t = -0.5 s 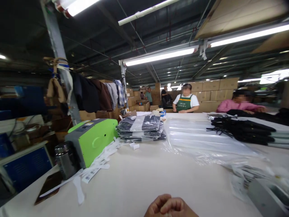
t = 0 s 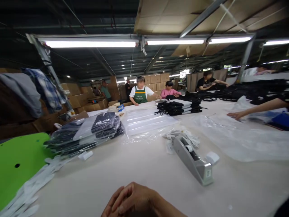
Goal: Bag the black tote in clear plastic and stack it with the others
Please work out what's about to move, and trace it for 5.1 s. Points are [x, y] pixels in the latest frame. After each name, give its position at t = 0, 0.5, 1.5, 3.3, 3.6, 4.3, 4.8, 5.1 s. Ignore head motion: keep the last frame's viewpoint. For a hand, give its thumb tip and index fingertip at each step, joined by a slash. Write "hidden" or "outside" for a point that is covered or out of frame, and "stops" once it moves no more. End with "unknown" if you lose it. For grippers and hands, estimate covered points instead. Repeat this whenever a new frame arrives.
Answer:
black tote with white paper band: hidden hidden [168, 105] hidden [137, 90] outside outside [119, 215]
right hand: [120, 216]/[114, 210] [129, 195]/[126, 195] [173, 105]/[173, 106] unknown

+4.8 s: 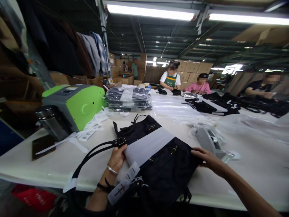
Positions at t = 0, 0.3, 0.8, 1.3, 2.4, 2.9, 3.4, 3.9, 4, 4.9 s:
black tote with white paper band: [154, 154] [152, 151] [160, 152] [162, 153] [158, 155] [162, 153] [159, 154] [160, 153] [160, 153] [157, 155]
left hand: [128, 145]/[126, 143] [128, 152]/[127, 150] [161, 181]/[150, 163] [109, 162]/[108, 157] [141, 121]/[139, 123] [146, 116]/[140, 122] [145, 123]/[141, 124] [149, 126]/[144, 126] [149, 126]/[144, 126] [142, 119]/[136, 123]
right hand: [193, 153]/[191, 151] [186, 137]/[183, 132] [180, 130]/[180, 130] [181, 125]/[183, 128] [181, 127]/[183, 130] [173, 124]/[174, 130] [172, 125]/[173, 131] [172, 125]/[174, 130] [172, 125]/[174, 131] [175, 122]/[177, 131]

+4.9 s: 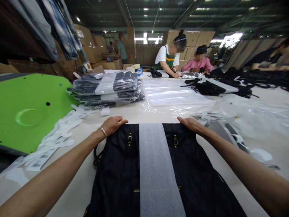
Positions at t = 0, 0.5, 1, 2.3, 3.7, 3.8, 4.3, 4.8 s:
black tote with white paper band: [156, 172] [152, 169] [152, 169] [150, 167] [149, 175] [149, 176] [148, 175] [147, 165]
left hand: [128, 120]/[121, 126] [126, 121]/[124, 119] [128, 128]/[127, 123] [132, 125]/[133, 124] [137, 124]/[130, 126] [133, 123]/[125, 127] [123, 115]/[121, 125] [124, 123]/[123, 122]
right hand: [177, 118]/[181, 128] [175, 122]/[177, 122] [173, 118]/[173, 111] [167, 123]/[169, 127] [175, 126]/[178, 131] [176, 125]/[178, 130] [176, 121]/[177, 127] [180, 119]/[180, 120]

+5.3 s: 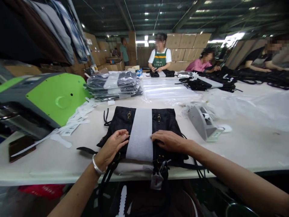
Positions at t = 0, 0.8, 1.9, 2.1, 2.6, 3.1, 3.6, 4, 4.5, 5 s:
left hand: [127, 134]/[127, 131] [136, 126]/[139, 127] [135, 118]/[142, 123] unknown
right hand: [159, 143]/[152, 143] [159, 141]/[154, 138] [146, 123]/[146, 121] [158, 130]/[156, 129] [152, 186]/[149, 183] [151, 171]/[150, 172] [154, 146]/[153, 149] [163, 131]/[164, 133] [158, 130]/[160, 131] [155, 127]/[158, 132]

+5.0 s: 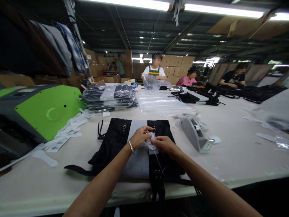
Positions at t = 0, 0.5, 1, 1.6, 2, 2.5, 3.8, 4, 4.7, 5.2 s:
left hand: [152, 136]/[152, 130] [137, 139]/[137, 133] [137, 139]/[137, 133] [147, 140]/[150, 142] [145, 136]/[147, 138] [147, 142]/[147, 141] [96, 150]/[97, 155] [94, 152]/[91, 157] [109, 140]/[106, 141] [102, 143]/[104, 140]
right hand: [151, 140]/[154, 145] [153, 145]/[156, 143] [152, 145]/[154, 140] [154, 144]/[156, 139] [151, 142]/[154, 143] [150, 146]/[153, 143] [130, 146]/[133, 136] stops

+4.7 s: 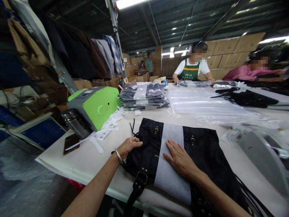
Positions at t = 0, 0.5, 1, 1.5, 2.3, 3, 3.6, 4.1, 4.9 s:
black tote with white paper band: [172, 160] [173, 161] [173, 160] [173, 160] [172, 161] [169, 157] [169, 155] [164, 156] [171, 151]
left hand: [143, 143]/[139, 142] [135, 142]/[136, 139] [156, 129]/[155, 119] [153, 129]/[149, 124] [184, 123]/[183, 120] [211, 132]/[203, 133] [216, 132]/[203, 131] [218, 134]/[205, 129] [152, 120]/[151, 123]
right hand: [163, 154]/[166, 143] [163, 154]/[166, 143] [164, 154]/[166, 142] [167, 148]/[167, 140] [210, 133]/[211, 137] [227, 176]/[222, 173] [239, 182]/[231, 183] [267, 180]/[256, 164] [196, 129]/[201, 126]

